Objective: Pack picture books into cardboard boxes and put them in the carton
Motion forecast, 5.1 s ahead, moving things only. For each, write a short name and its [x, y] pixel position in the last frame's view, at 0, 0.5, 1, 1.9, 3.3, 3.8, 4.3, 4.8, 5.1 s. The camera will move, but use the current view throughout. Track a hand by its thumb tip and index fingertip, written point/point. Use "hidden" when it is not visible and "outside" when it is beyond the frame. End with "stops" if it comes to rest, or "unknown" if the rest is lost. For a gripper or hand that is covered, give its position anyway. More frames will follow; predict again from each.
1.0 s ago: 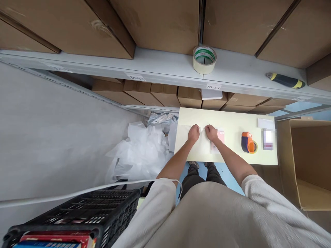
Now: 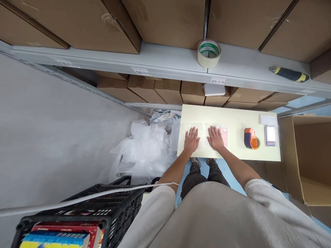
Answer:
small pink picture book: [222, 137] [222, 137] [222, 137] [222, 137] [220, 137] [213, 137] [206, 135] [195, 124] [189, 118]
clear plastic wrap sheet: [213, 136] [214, 137] [213, 136] [213, 136] [216, 137] [211, 137] [206, 137] [195, 127] [189, 120]
clear plastic wrap sheet: [192, 134] [190, 136] [190, 140] [159, 152] hidden hidden hidden hidden hidden
left hand: [199, 138]/[198, 129] [194, 138]/[195, 129] [188, 143]/[191, 137] [147, 153]/[142, 147] [216, 140]/[217, 134] [199, 133]/[203, 131] [198, 137]/[199, 133] [189, 133]/[191, 127] [188, 134]/[189, 126]
right hand: [207, 137]/[208, 128] [208, 137]/[207, 128] [196, 140]/[194, 140] [172, 145]/[168, 143] [225, 137]/[226, 134] [219, 135]/[218, 134] [212, 138]/[212, 137] [200, 126]/[201, 125] [195, 120]/[196, 119]

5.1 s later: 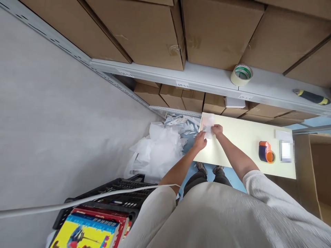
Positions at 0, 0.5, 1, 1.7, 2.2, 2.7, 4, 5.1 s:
small cardboard box with white labels: hidden hidden hidden outside outside outside hidden [249, 175]
left hand: [205, 140]/[206, 132] [205, 140]/[207, 133] [210, 151]/[209, 142] outside/[168, 239] outside outside unknown
right hand: [212, 127]/[212, 126] [216, 130]/[215, 128] [218, 146]/[216, 143] [183, 219]/[181, 213] outside outside outside [265, 172]/[259, 160]

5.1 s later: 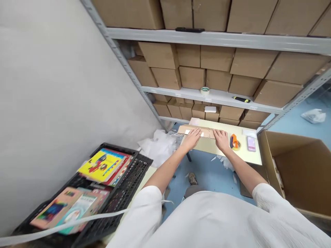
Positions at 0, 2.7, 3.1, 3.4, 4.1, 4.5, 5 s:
small cardboard box with white labels: [202, 132] [211, 121] [212, 120] [213, 120] stops
right hand: [217, 138]/[212, 129] [226, 120]/[228, 120] [224, 121]/[226, 118] [223, 123]/[226, 117] [223, 123]/[225, 120] stops

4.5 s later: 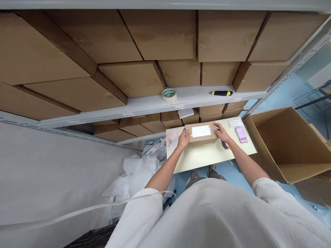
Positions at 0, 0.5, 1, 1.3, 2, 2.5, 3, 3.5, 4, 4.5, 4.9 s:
orange and blue tape dispenser: [225, 145] [225, 145] [225, 145] [225, 145] [223, 138] [227, 137] [219, 128] [204, 131] [208, 132] [212, 131] [211, 132]
small cardboard box with white labels: [201, 133] [202, 133] [199, 140] stops
left hand: [190, 130]/[187, 127] [191, 129]/[187, 124] [188, 138]/[184, 134] [198, 143]/[197, 136] [200, 146]/[201, 139] [200, 146]/[201, 139] [200, 146]/[201, 139] [197, 146]/[200, 140] [197, 146]/[199, 140] [196, 141]/[199, 137] [197, 133]/[198, 130]
right hand: [214, 130]/[213, 124] [214, 129]/[215, 123] [210, 136]/[208, 130] [210, 136]/[209, 130] [222, 141]/[223, 141] [226, 144]/[225, 143] [223, 131]/[220, 131] [213, 131]/[211, 128] [215, 137]/[217, 130] [219, 136]/[219, 129] [218, 137]/[219, 130]

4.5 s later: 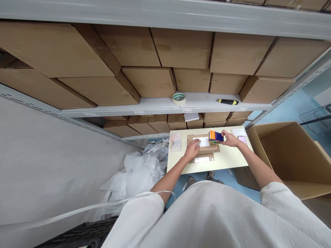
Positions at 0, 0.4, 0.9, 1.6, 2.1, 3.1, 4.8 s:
orange and blue tape dispenser: [216, 136] [216, 137] [211, 138] [211, 138] [210, 138] [205, 139] [188, 142]
left hand: [199, 145]/[202, 142] [201, 138]/[202, 135] [201, 138]/[200, 135] [202, 138]/[199, 135] [200, 138]/[198, 135] [195, 139]/[192, 136] [186, 142]/[178, 139]
right hand: [222, 143]/[223, 136] [221, 143]/[222, 137] [218, 143]/[218, 137] [218, 143]/[218, 138] [218, 143]/[218, 138] [215, 142]/[211, 133] [205, 143]/[203, 139]

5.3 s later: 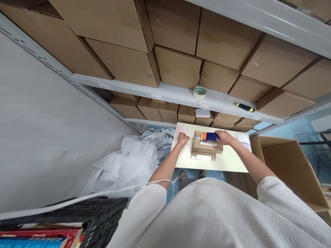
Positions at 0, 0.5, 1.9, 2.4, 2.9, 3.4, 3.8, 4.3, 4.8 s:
orange and blue tape dispenser: [210, 137] [210, 137] [239, 145] [234, 146] [229, 143] [229, 143] [235, 146] [234, 150] [239, 152]
left hand: [191, 137]/[185, 134] [192, 139]/[191, 136] [200, 146]/[202, 132] [201, 146]/[203, 132] [201, 147]/[202, 132] [201, 147]/[203, 132] [201, 147]/[203, 132] [201, 148]/[202, 133] [206, 142]/[199, 130]
right hand: [216, 141]/[215, 137] [217, 141]/[215, 138] [245, 149]/[242, 146] [241, 149]/[236, 145] [232, 147]/[230, 142] [231, 150]/[232, 146] [237, 148]/[236, 150] [233, 154]/[233, 154] [225, 143]/[228, 141]

